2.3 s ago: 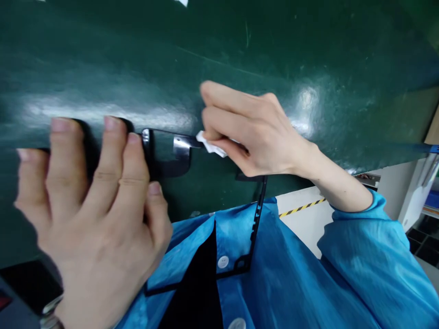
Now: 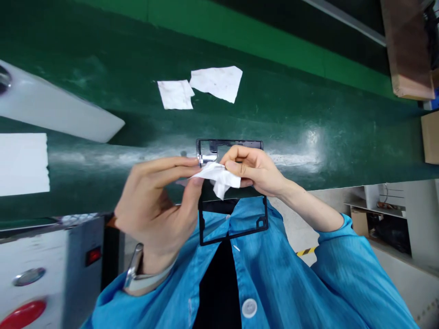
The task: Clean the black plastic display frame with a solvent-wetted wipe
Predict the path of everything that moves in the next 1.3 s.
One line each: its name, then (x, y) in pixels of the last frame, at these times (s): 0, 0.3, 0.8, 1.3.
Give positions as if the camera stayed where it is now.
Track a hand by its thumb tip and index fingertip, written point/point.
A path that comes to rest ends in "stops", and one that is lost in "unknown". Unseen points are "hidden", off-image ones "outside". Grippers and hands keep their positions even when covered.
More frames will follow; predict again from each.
crumpled white cleaning wipe: (217, 177) (184, 181) (200, 187) (204, 186)
left hand: (204, 176)/(201, 167) (179, 158)/(174, 157) (166, 163)/(179, 170) (189, 184)/(188, 182)
right hand: (218, 172)/(221, 168) (215, 178)/(212, 174) (207, 178)/(220, 179) (214, 184)/(213, 181)

